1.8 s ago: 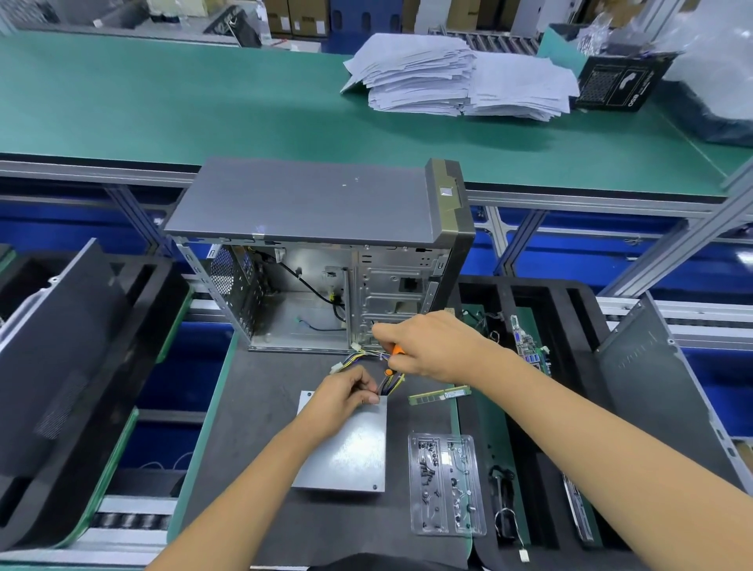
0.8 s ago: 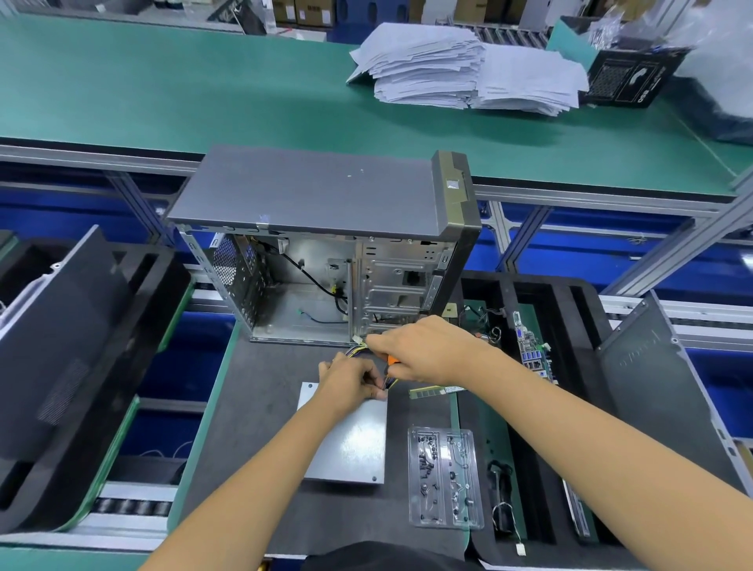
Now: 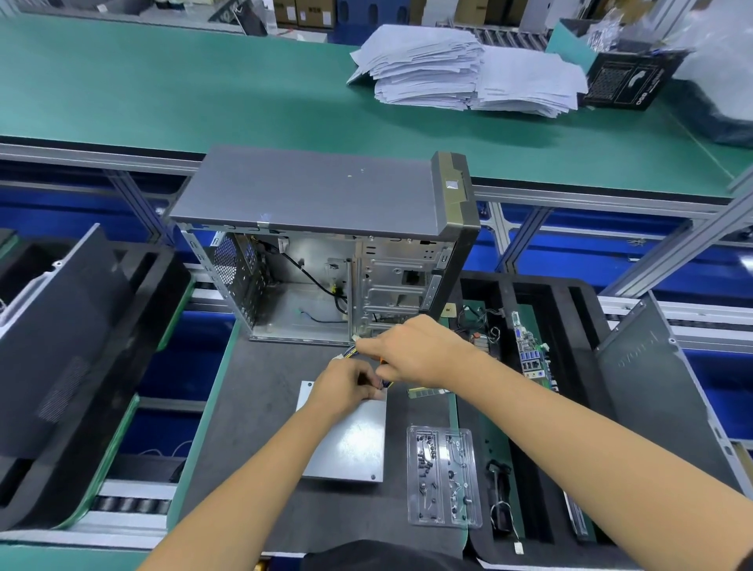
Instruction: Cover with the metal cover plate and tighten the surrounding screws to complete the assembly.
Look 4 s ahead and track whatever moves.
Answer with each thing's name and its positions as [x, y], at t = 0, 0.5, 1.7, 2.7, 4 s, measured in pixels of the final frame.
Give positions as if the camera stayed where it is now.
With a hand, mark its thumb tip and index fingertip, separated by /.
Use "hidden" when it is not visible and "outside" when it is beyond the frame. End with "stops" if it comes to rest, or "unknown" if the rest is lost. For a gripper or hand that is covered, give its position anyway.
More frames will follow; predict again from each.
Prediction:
right hand: [380, 358]/[380, 349] [380, 365]/[379, 352] [366, 357]/[369, 346] [371, 360]/[360, 347] [383, 366]/[366, 362]

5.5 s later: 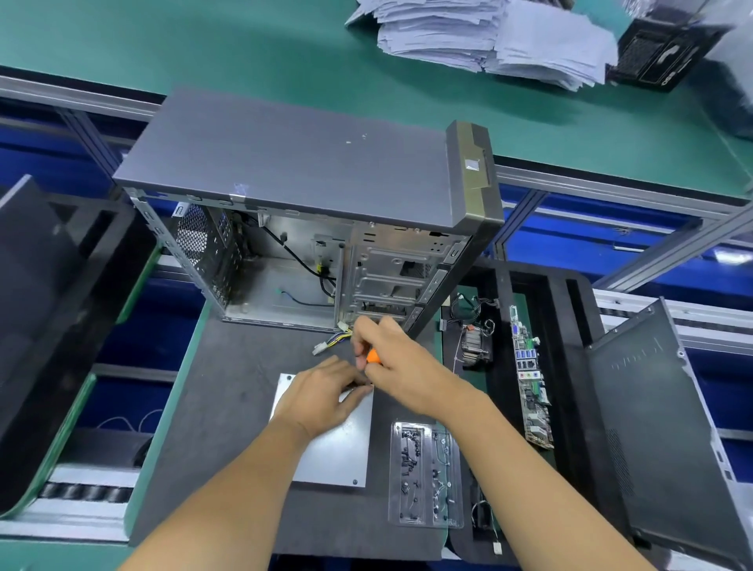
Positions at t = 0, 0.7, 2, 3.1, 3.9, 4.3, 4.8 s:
orange-handled screwdriver: [372, 358] [362, 358] [380, 374] [376, 374] hidden hidden [380, 373]
right hand: [371, 367]/[358, 354] [354, 361]/[361, 349] [384, 371]/[365, 363] [384, 358]/[354, 350] [365, 376]/[366, 353] [368, 369]/[364, 350] [372, 369]/[367, 350]

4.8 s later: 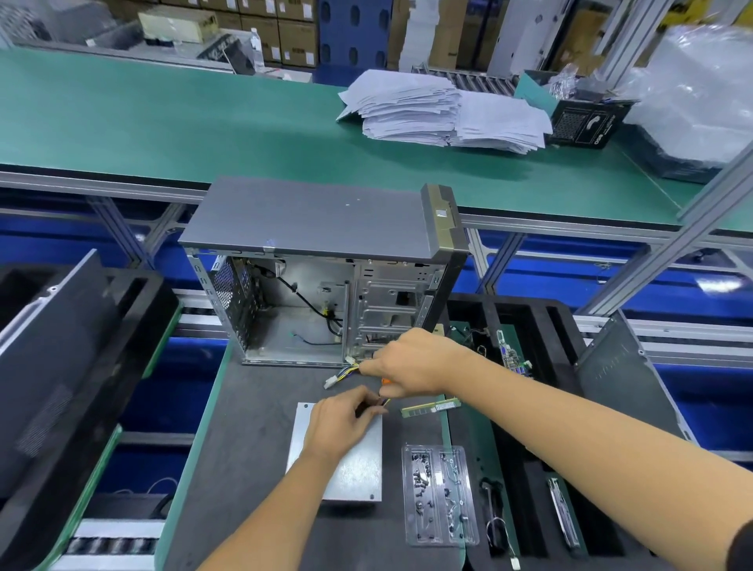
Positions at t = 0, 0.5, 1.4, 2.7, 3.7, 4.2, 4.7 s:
orange-handled screwdriver: [386, 385] [384, 385] [377, 387] hidden hidden hidden [388, 424]
left hand: [385, 409]/[370, 403] [383, 408]/[369, 403] [380, 405]/[367, 408] [381, 405]/[370, 404] [383, 405]/[373, 403] [374, 406]/[365, 407] [386, 464]/[384, 459]
right hand: [379, 381]/[374, 366] [374, 391]/[378, 367] [369, 384]/[370, 369] [381, 380]/[384, 366] [377, 385]/[376, 366] [376, 383]/[362, 375] [384, 425]/[387, 413]

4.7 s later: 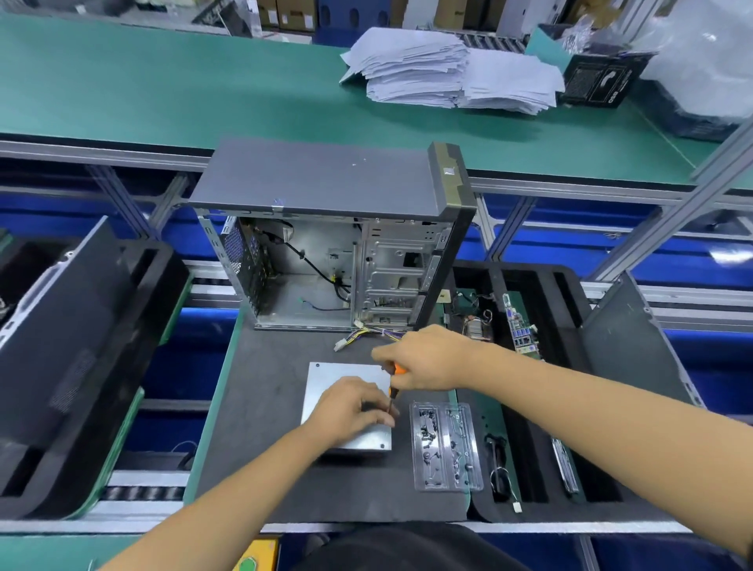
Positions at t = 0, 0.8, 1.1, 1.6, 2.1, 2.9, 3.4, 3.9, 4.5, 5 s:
orange-handled screwdriver: [397, 377] [386, 387] [386, 387] [388, 394] hidden hidden [297, 401] [294, 399] [294, 406] hidden
left hand: [395, 415]/[393, 411] [389, 433]/[383, 438] [391, 432]/[386, 437] [391, 433]/[384, 437] [390, 438]/[390, 431] [374, 434]/[376, 431] [299, 440]/[298, 442] [301, 441]/[300, 443] [305, 439]/[301, 435] [297, 441]/[299, 438]
right hand: [393, 377]/[396, 367] [383, 389]/[388, 381] [382, 388]/[388, 380] [384, 397]/[388, 387] [378, 411]/[371, 397] [366, 413]/[361, 405] [294, 406]/[297, 396] [291, 402]/[294, 394] [292, 414]/[291, 399] [278, 421]/[274, 407]

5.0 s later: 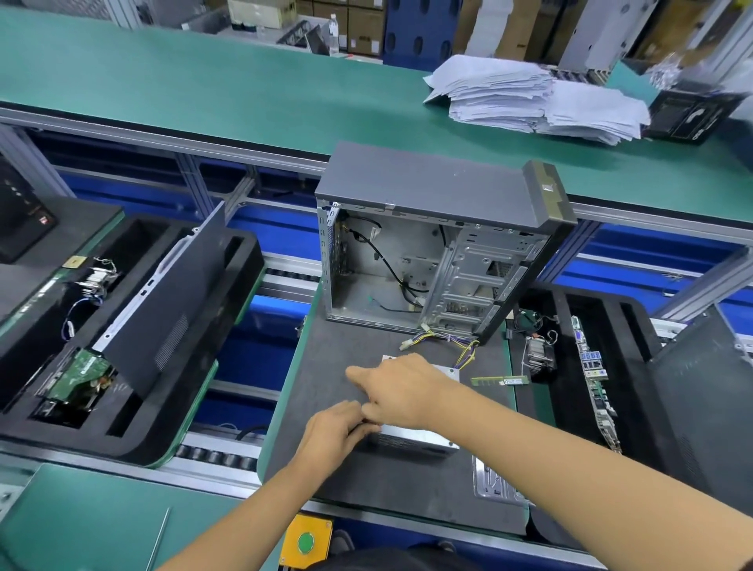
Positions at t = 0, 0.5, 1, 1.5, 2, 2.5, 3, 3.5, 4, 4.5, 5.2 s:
orange-handled screwdriver: hidden hidden hidden [379, 409] [378, 410] [389, 355] [398, 310] [396, 308] [395, 309] [397, 308] [393, 318]
left hand: [373, 425]/[373, 423] [382, 424]/[374, 420] [386, 429]/[379, 415] [379, 429]/[374, 415] [383, 425]/[378, 416] [385, 426]/[376, 419] [389, 352]/[394, 354] stops
right hand: [370, 399]/[369, 385] [370, 394]/[364, 376] [376, 403]/[388, 390] [371, 409]/[378, 395] [373, 397]/[373, 393] [392, 410]/[382, 406] [398, 311]/[401, 306] [397, 308]/[401, 304] [394, 308]/[400, 304] [394, 305]/[403, 302] [395, 313]/[392, 307]

